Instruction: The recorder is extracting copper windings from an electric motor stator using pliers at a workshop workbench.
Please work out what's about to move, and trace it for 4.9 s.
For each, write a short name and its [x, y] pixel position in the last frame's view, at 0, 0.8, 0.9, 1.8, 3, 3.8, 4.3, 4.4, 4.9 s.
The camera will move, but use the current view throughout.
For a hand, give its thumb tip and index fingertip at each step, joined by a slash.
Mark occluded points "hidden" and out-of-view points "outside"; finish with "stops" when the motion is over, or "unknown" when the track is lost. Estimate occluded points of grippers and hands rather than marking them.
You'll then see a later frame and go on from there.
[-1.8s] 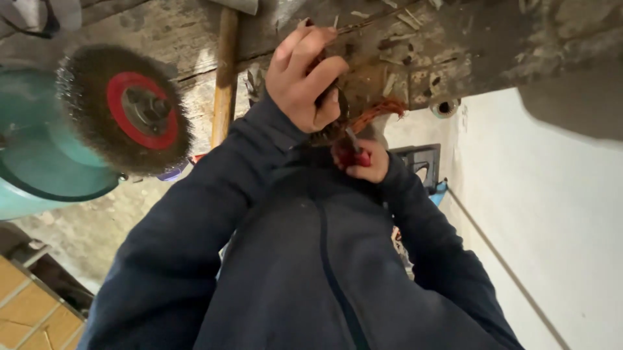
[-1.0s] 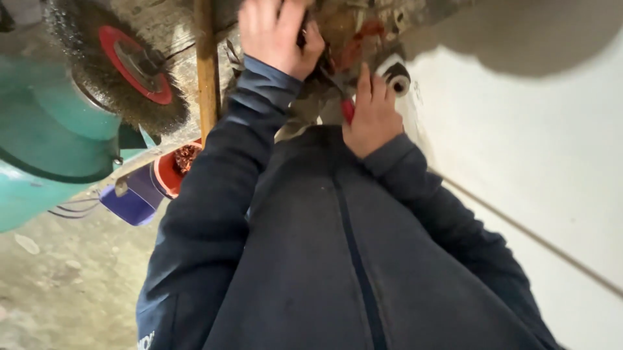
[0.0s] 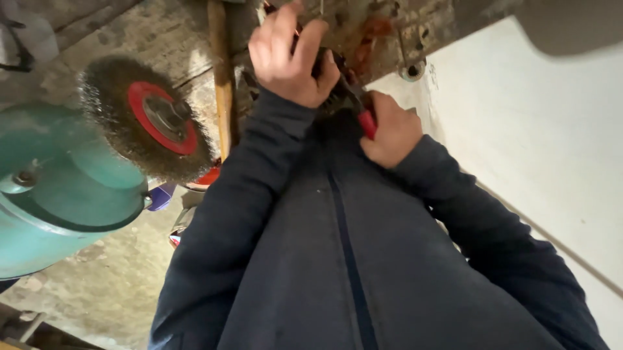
red-handled pliers: [361, 112] [416, 117] [422, 114] [481, 64] [488, 60] [506, 7] outside [523, 10] [505, 17]
motor stator with copper windings: [321, 80] [319, 83] [314, 78] [323, 110] stops
copper wire bundle: [368, 44] [418, 44] [436, 39] [437, 73] [383, 84] [383, 82] [508, 106] [492, 108] [488, 68]
left hand: [327, 50]/[318, 22] [327, 55]/[318, 23] [330, 59]/[325, 28] [465, 111]/[446, 105] [401, 61]/[337, 53] [411, 63]/[330, 44] [500, 108]/[466, 17] [492, 113]/[469, 3] [474, 114]/[429, 44]
right hand: [365, 131]/[370, 92] [410, 145]/[394, 123] [429, 146]/[407, 117] [538, 121]/[467, 89] [522, 123]/[477, 83] [537, 55]/[531, 1] [564, 72]/[539, 28] [564, 44]/[513, 24] [518, 83]/[523, 60]

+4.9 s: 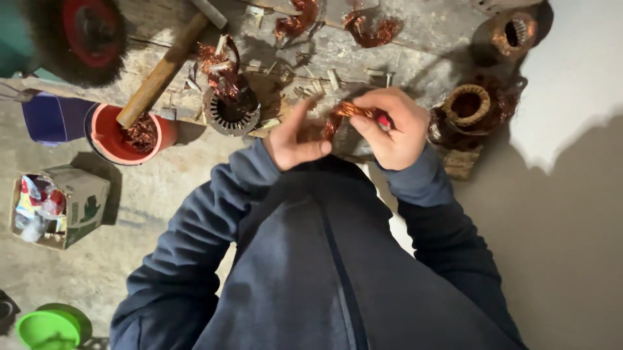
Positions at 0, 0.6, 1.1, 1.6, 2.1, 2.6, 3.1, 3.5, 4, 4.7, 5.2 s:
red-handled pliers: [384, 121] [384, 121] [384, 121] [384, 121] [384, 121] [384, 121] [384, 121] [384, 121] [384, 121] [328, 135] [271, 191]
copper wire bundle: [343, 113] [262, 168] [82, 182] hidden hidden hidden hidden hidden hidden hidden hidden
copper wire bundle: [299, 20] [299, 20] [299, 20] [299, 20] [281, 12] [262, 148] [244, 135] [242, 146] [234, 130] [220, 147] [212, 166]
left hand: [324, 150]/[321, 91] [275, 183]/[276, 154] [87, 170]/[82, 171] [120, 166]/[114, 158] [175, 182]/[173, 157] [243, 166]/[234, 92] [260, 142]/[249, 134] [258, 151]/[246, 146] [250, 135]/[238, 130] [231, 137]/[212, 140] [219, 158]/[196, 176]
right hand: [352, 118]/[359, 102] [271, 188]/[263, 187] [256, 178]/[251, 175] [306, 131]/[311, 120] [267, 34]/[267, 15] [287, 174]/[278, 154] [280, 147]/[293, 117] [283, 139]/[286, 127] [289, 150]/[292, 146] [317, 145]/[338, 123] [279, 216]/[252, 196]

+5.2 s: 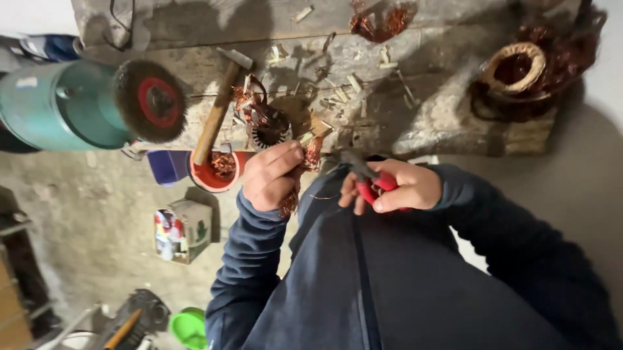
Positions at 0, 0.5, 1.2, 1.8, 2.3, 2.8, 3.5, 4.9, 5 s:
red-handled pliers: [370, 180] [377, 182] [358, 183] [359, 155] [352, 132] [346, 127] [345, 127] [351, 146] [352, 147]
copper wire bundle: [304, 165] [325, 169] [323, 170] [297, 157] [291, 144] [308, 147] [310, 139] [323, 157] [334, 140]
left hand: [307, 157]/[290, 176] [312, 176]/[301, 182] [311, 183]/[301, 185] [306, 151]/[291, 156] [301, 140]/[292, 142] [319, 142]/[309, 143] [324, 137]/[313, 139] [339, 149]/[356, 139] [351, 143]/[345, 130]
right hand: [378, 204]/[350, 188] [379, 221]/[331, 203] [365, 220]/[325, 201] [354, 189]/[335, 153] [361, 125]/[367, 85] [352, 120]/[360, 87] [350, 126]/[354, 93] [355, 142]/[353, 107] [365, 152]/[352, 111]

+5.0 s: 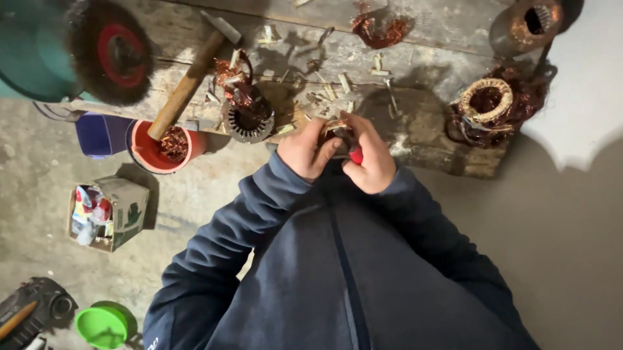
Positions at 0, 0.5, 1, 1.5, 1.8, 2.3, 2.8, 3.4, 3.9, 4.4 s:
red-handled pliers: [351, 147] [350, 149] [356, 142] [356, 142] [361, 137] [373, 116] [379, 110] stops
copper wire bundle: [329, 136] [326, 139] [318, 171] [317, 166] [307, 135] [324, 163] [322, 168] [313, 151] [319, 148] [316, 137]
left hand: [338, 143]/[331, 129] [339, 145]/[329, 137] [320, 138]/[333, 155] [327, 146]/[335, 156] [320, 141]/[316, 131] [318, 155]/[328, 139] [307, 159]/[315, 148] [325, 170]/[324, 150] [323, 153]/[337, 153] [330, 146]/[330, 121]
right hand: [349, 155]/[350, 112] [338, 143]/[343, 127] [351, 143]/[355, 110] [349, 143]/[353, 109] [362, 139]/[361, 112] [359, 124]/[385, 83] [334, 169]/[336, 161] [346, 141]/[343, 116] [344, 142]/[353, 133] [340, 130]/[337, 119]

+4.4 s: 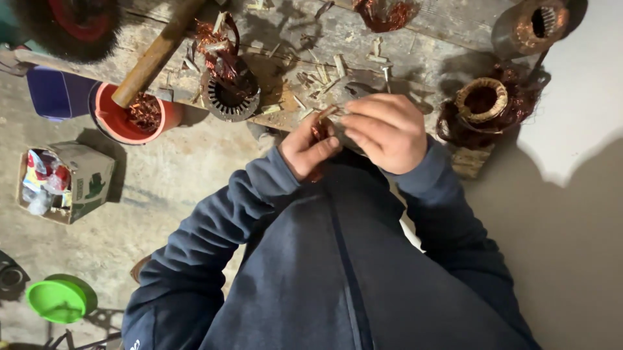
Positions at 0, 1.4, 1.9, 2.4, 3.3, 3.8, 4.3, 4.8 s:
red-handled pliers: [382, 106] [382, 106] [382, 106] [382, 106] [382, 106] [361, 113] [349, 124] [314, 134]
motor stator with copper windings: [231, 91] [231, 91] [231, 91] [231, 91] [231, 91] [219, 96] [205, 91] [204, 88]
copper wire bundle: [320, 131] [298, 173] [217, 175] [121, 151] hidden hidden hidden hidden
small copper wire piece with paper insulation: hidden hidden hidden hidden hidden hidden [190, 83] [218, 113]
left hand: [334, 142]/[335, 114] [300, 189]/[307, 158] [225, 177]/[222, 147] [97, 139]/[94, 134] [172, 166]/[174, 157] [209, 86]/[203, 88] [202, 93]/[195, 89] [215, 125]/[216, 109]
right hand: [349, 127]/[348, 116] [302, 180]/[308, 166] [219, 194]/[220, 194] [208, 167]/[206, 152] [345, 130]/[352, 123] [355, 126]/[371, 100] [340, 142]/[335, 116] [296, 149]/[301, 126]

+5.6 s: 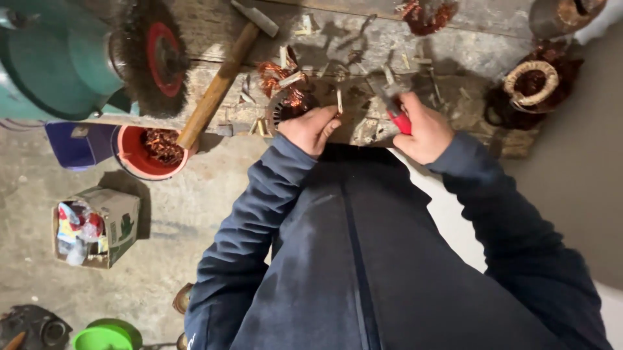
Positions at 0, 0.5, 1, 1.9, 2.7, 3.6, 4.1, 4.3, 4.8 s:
red-handled pliers: [394, 110] [382, 125] [380, 122] [387, 120] [400, 99] [451, 111] [444, 140] [439, 121] [421, 112]
small copper wire piece with paper insulation: [339, 104] [351, 109] [350, 108] [349, 112] [359, 121] [383, 114] [360, 119] [335, 120] hidden
left hand: [340, 122]/[338, 109] [347, 126]/[345, 113] [346, 125]/[342, 117] [345, 126]/[340, 119] [354, 137]/[356, 127] [387, 125]/[381, 116] [366, 126]/[358, 124] [336, 125]/[325, 122] [339, 96]/[362, 64]
right hand: [396, 135]/[395, 101] [392, 146]/[389, 105] [389, 144]/[387, 113] [393, 136]/[392, 114] [403, 107]/[370, 76] [440, 119]/[422, 90] [430, 146]/[426, 116] [429, 137]/[431, 105] [405, 120]/[422, 91]

